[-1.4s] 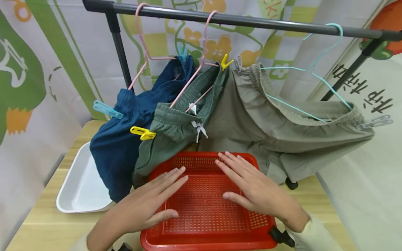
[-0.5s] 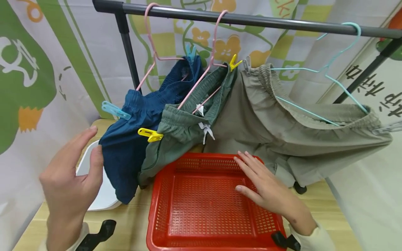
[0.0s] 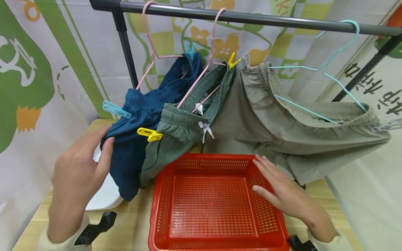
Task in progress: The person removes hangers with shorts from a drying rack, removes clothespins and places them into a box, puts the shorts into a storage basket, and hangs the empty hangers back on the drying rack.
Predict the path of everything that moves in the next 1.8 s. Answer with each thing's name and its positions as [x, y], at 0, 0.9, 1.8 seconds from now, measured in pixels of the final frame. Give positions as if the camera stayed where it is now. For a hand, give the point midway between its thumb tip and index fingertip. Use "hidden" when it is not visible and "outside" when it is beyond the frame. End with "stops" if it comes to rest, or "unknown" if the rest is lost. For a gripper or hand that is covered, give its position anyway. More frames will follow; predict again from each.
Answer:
dark blue shorts: [141, 122] [133, 125] [124, 117]
pink hanger: [155, 56] [152, 57] [128, 41]
light blue clothespin: [116, 109] [100, 102] [70, 94]
light blue clothespin: [190, 52] [198, 60] [188, 47]
left hand: [116, 134] [92, 123] [64, 116]
right hand: [256, 173] [260, 181] [260, 181]

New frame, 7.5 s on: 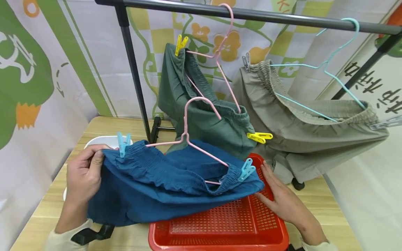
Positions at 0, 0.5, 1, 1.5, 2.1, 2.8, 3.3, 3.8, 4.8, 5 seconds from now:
dark blue shorts: [173, 187] [195, 183] [204, 191] [204, 198] [201, 199] stops
pink hanger: [186, 138] [213, 131] [220, 142] [219, 155] [213, 163] [213, 168] [212, 168] stops
light blue clothespin: [123, 144] [152, 141] [161, 149] [164, 160] [160, 170] [160, 171] [157, 171] [154, 171] [119, 171] [119, 171]
light blue clothespin: [247, 170] [274, 160] [275, 173] [269, 181] [264, 182] [262, 184] stops
left hand: [112, 149] [141, 147] [151, 154] [154, 164] [153, 175] [161, 160] [159, 165] [152, 163] [117, 150] [143, 155]

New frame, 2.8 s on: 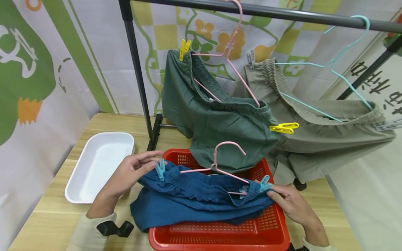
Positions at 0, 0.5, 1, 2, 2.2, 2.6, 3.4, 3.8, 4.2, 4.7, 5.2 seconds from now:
dark blue shorts: [201, 199] [201, 199] [201, 199] [202, 199] [201, 199] [180, 180] [180, 183] [180, 183] [179, 183] [179, 183] [200, 200]
light blue clothespin: [161, 169] [159, 169] [155, 169] [121, 168] stops
light blue clothespin: [264, 184] [264, 184] [263, 184] [263, 185] [262, 184] [263, 184] hidden hidden hidden [250, 198] [169, 157]
left hand: [162, 158] [160, 163] [154, 161] [118, 147] [145, 153] [230, 196] [274, 183] [266, 189] [273, 194] [262, 200] [179, 157]

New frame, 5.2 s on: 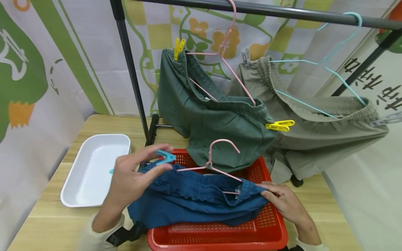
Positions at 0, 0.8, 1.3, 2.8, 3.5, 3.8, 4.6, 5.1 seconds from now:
dark blue shorts: [198, 199] [198, 199] [197, 199] [212, 175] [213, 188] stops
pink hanger: [209, 166] [209, 166] [209, 165] [244, 133] [220, 155] [219, 162] [235, 162] [240, 161]
light blue clothespin: [165, 158] [104, 167] hidden [118, 169] stops
left hand: [175, 157] [115, 166] [133, 162] [157, 143] [154, 163] [156, 172] [152, 172] [142, 171]
right hand: [260, 188] [259, 187] [259, 188] [299, 157] [272, 175] [265, 179] [272, 179] [276, 177]

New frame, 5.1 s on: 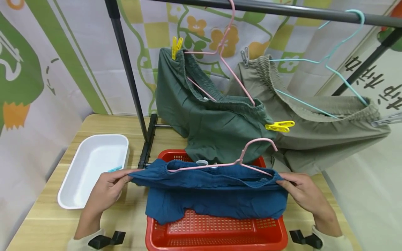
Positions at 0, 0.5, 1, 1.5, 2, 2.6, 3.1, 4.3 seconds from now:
pink hanger: [239, 162] [234, 160] [230, 156] [231, 157] [235, 160] [245, 158] [248, 154] [242, 155]
left hand: [141, 172] [146, 168] [154, 180] [157, 178] [160, 177] [140, 177] [131, 180] [155, 172]
right hand: [276, 178] [272, 175] [271, 174] [267, 176] [263, 173] [271, 168] stops

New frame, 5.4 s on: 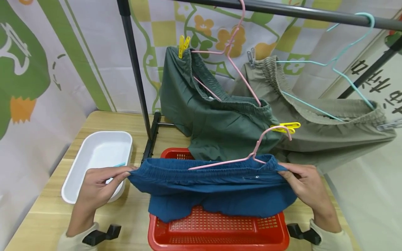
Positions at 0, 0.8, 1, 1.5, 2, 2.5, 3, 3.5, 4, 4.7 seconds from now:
pink hanger: [252, 155] [240, 155] [240, 155] [244, 155] [242, 156] [247, 155] [256, 153] [259, 153] [257, 150] [260, 148]
left hand: [136, 172] [153, 179] [155, 179] [159, 177] [175, 168] [174, 168] [154, 168] [151, 168] [154, 172] [155, 173]
right hand: [278, 167] [269, 167] [268, 167] [260, 168] [261, 168] [266, 165] [272, 162] [274, 161] [272, 160] [275, 158]

